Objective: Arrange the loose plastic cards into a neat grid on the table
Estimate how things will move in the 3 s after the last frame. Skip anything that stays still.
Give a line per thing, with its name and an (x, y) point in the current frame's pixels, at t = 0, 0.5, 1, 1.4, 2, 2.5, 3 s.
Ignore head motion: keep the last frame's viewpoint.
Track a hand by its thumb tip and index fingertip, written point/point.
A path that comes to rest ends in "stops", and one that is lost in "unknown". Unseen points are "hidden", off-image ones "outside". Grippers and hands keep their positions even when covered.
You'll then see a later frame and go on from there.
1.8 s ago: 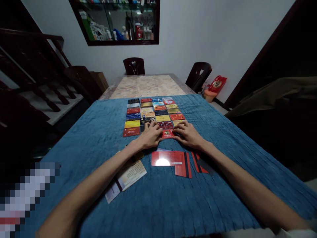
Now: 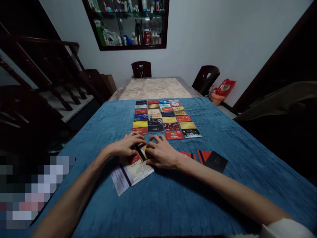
gold card with black stripe: (143, 152) (145, 151) (147, 150) (149, 145) (148, 143) stops
left hand: (136, 152)/(146, 147) (143, 155)/(144, 150) (144, 153)/(145, 152) (141, 143)/(143, 147) (138, 142)/(145, 143) stops
right hand: (145, 163)/(147, 155) (147, 164)/(150, 154) (152, 155)/(152, 155) (157, 145)/(155, 148) (159, 144)/(153, 145) (159, 144)/(153, 143) (160, 144)/(151, 138)

